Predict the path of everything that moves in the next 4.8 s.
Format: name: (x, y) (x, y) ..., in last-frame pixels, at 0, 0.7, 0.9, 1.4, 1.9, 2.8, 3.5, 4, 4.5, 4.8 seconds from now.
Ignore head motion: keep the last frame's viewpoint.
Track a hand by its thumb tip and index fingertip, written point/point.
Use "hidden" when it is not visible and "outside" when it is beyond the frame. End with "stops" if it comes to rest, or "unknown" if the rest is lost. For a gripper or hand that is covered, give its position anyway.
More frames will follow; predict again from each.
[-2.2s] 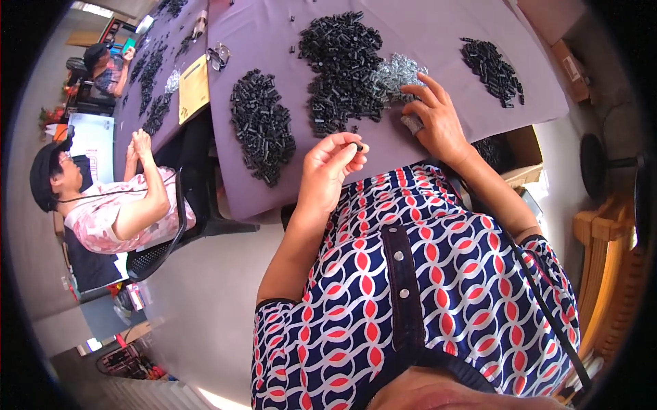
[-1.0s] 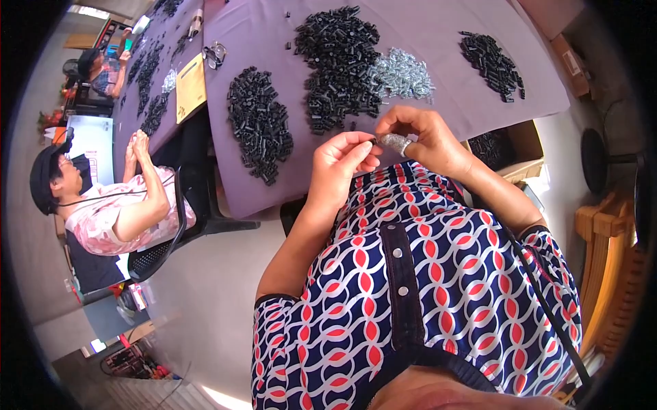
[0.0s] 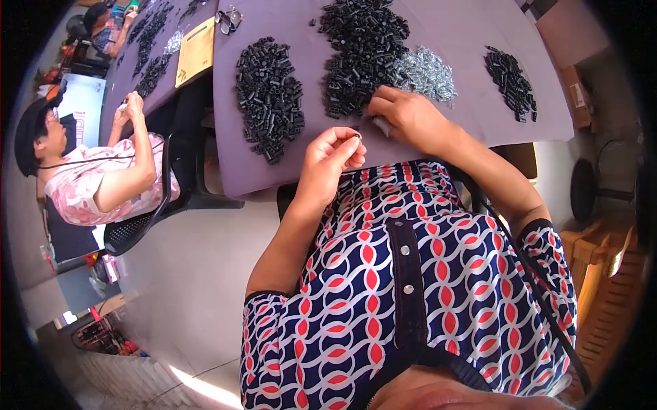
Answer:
small black plastic sleeve: (358, 136) (377, 141) (382, 139) (384, 137) hidden hidden hidden hidden hidden hidden
small black plastic sleeve: hidden hidden hidden hidden hidden hidden hidden (333, 103) (366, 118) (368, 120)
left hand: (354, 139)/(357, 137) (378, 146)/(377, 141) (380, 141)/(380, 133) (382, 140)/(382, 136) (385, 135)/(388, 129) (350, 137)/(348, 122) (347, 131)/(345, 126) (330, 107)/(329, 99) (359, 115)/(360, 109) (360, 118)/(366, 114)
right hand: (390, 121)/(376, 111) (411, 146)/(392, 137) (403, 145)/(389, 138) (401, 145)/(385, 122) (396, 150)/(399, 129) (479, 91)/(490, 65) (418, 109)/(412, 100) (419, 106)/(413, 96) (412, 110)/(403, 100) (413, 107)/(406, 99)

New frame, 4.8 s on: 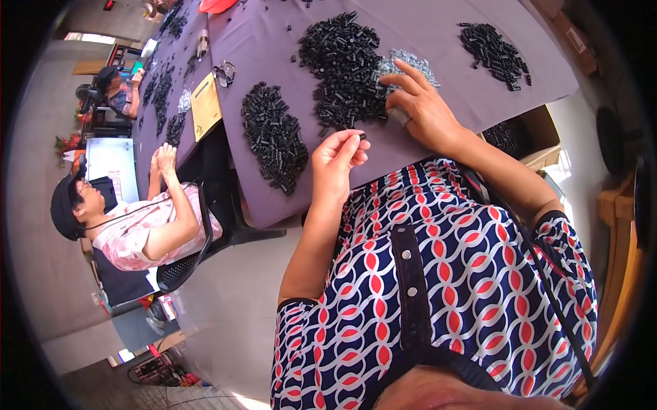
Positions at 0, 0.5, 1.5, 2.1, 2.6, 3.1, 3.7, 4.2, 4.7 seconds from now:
small black plastic sleeve: (362, 136) (379, 147) (345, 152) (344, 152) (360, 148) (367, 150) (374, 150) stops
small metal spring: hidden hidden (349, 149) (347, 149) (362, 145) hidden hidden hidden hidden
small black plastic insert: hidden hidden hidden hidden (367, 143) (370, 148) (376, 147) (384, 139) (380, 147)
left hand: (355, 137)/(360, 131) (371, 147)/(377, 142) (339, 153)/(353, 149) (337, 155)/(346, 149) (351, 149)/(363, 146) (359, 147)/(372, 152) (367, 155)/(372, 149) (368, 155)/(373, 147) (373, 155)/(377, 150)
right hand: (403, 111)/(393, 106) (404, 145)/(389, 140) (370, 142)/(351, 136) (368, 139)/(356, 132) (379, 145)/(369, 140) (377, 156)/(370, 148) (386, 149)/(375, 141) (396, 142)/(384, 138) (390, 149)/(383, 146)

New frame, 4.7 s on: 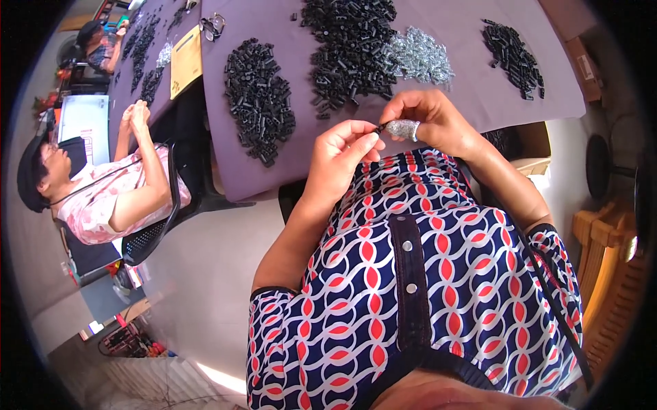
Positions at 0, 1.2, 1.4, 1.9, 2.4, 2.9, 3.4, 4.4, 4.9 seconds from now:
small black plastic sleeve: (376, 131) (367, 122) (373, 118) hidden hidden hidden hidden hidden hidden
small black plastic insert: (382, 127) (370, 119) (374, 115) hidden hidden hidden hidden hidden hidden
small metal spring: hidden hidden hidden hidden hidden hidden hidden (443, 98) (422, 112)
left hand: (372, 134)/(376, 129) (362, 125)/(368, 119) (367, 125)/(372, 119) (371, 127)/(386, 129) (377, 131)/(390, 136) (329, 121)/(322, 103) (316, 120)/(317, 109) (307, 107)/(309, 99) (341, 122)/(338, 115)
right hand: (393, 131)/(386, 127) (394, 132)/(373, 96) (387, 133)/(382, 108) (383, 144)/(384, 120) (390, 147)/(388, 130) (498, 73)/(485, 51) (500, 79)/(491, 58) (464, 114)/(449, 97) (432, 120)/(426, 110)

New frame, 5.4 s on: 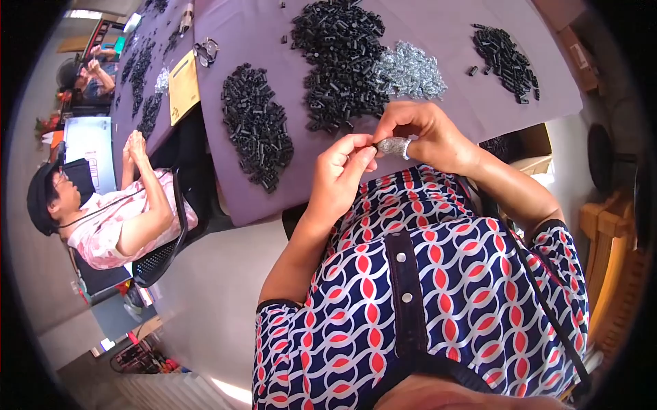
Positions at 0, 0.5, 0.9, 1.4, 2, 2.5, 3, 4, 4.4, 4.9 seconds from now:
small black plastic sleeve: (374, 147) (370, 148) (374, 153) (326, 148) (317, 150) (349, 142) (322, 154) (332, 134) (337, 137) (343, 140)
small metal spring: (377, 145) hidden hidden hidden hidden hidden hidden (337, 133) (341, 137) (347, 140)
left hand: (370, 148)/(376, 141) (361, 146)/(374, 142) (369, 156)/(378, 149) (319, 150)/(328, 147) (309, 149)/(327, 156) (344, 144)/(356, 147) (314, 153)/(331, 157) (327, 136)/(335, 133) (330, 140)/(337, 136) (338, 143)/(343, 139)
right hand: (396, 151)/(378, 144) (390, 152)/(369, 144) (395, 156)/(377, 147) (364, 135)/(340, 123) (358, 128)/(341, 119) (357, 146)/(355, 138) (379, 128)/(364, 117) (382, 119)/(360, 110) (381, 133)/(368, 125) (391, 131)/(373, 122)

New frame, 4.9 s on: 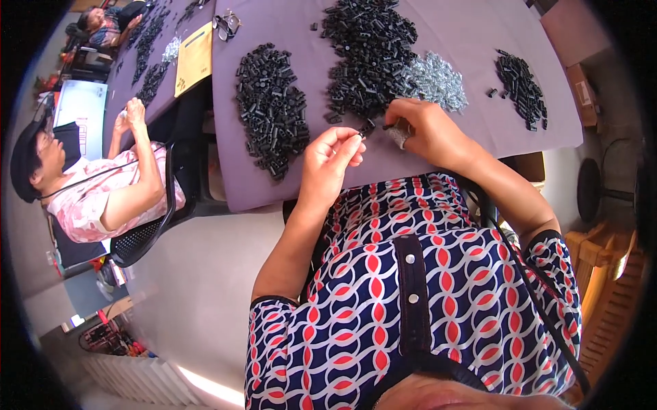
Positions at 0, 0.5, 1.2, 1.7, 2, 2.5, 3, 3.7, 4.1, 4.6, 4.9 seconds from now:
small black plastic sleeve: (361, 135) (372, 140) (387, 147) (387, 134) hidden hidden hidden hidden hidden hidden hidden
small black plastic insert: (387, 126) (378, 136) (391, 148) (391, 130) hidden hidden hidden hidden hidden hidden hidden
right hand: (408, 134)/(393, 123) (389, 142)/(381, 135) (405, 142)/(395, 141) (410, 149)/(394, 110) (395, 150)/(403, 128) (396, 164)/(405, 140) (457, 115)/(452, 85) (452, 126)/(439, 106) (435, 128)/(419, 109) (449, 115)/(440, 96) (458, 131)/(445, 110)

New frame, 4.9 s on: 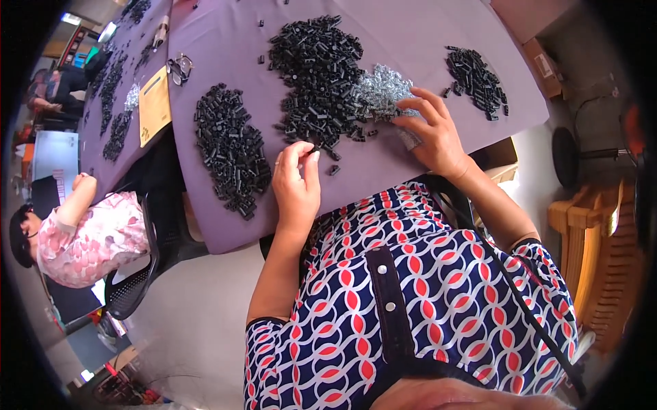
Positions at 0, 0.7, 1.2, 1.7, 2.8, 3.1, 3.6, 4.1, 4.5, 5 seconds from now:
small black plastic sleeve: hidden hidden (323, 154) (353, 161) (298, 153) (308, 158) (312, 156) (305, 159) stops
small black plastic insert: hidden hidden hidden hidden hidden (334, 161) (351, 156) hidden hidden hidden
left hand: (313, 154)/(308, 146) (312, 154)/(311, 146) (322, 159)/(319, 150) (349, 166)/(349, 155) (279, 145)/(306, 156) (292, 150)/(314, 161) (307, 158)/(314, 151) (299, 161)/(306, 153) stops
right hand: (417, 138)/(400, 120) (403, 140)/(386, 126) (403, 140)/(393, 131) (368, 164)/(364, 151) (350, 171)/(336, 161) (352, 169)/(341, 158) (372, 159)/(354, 149) (337, 150)/(326, 142) (321, 146)/(321, 141) (324, 150)/(323, 144)

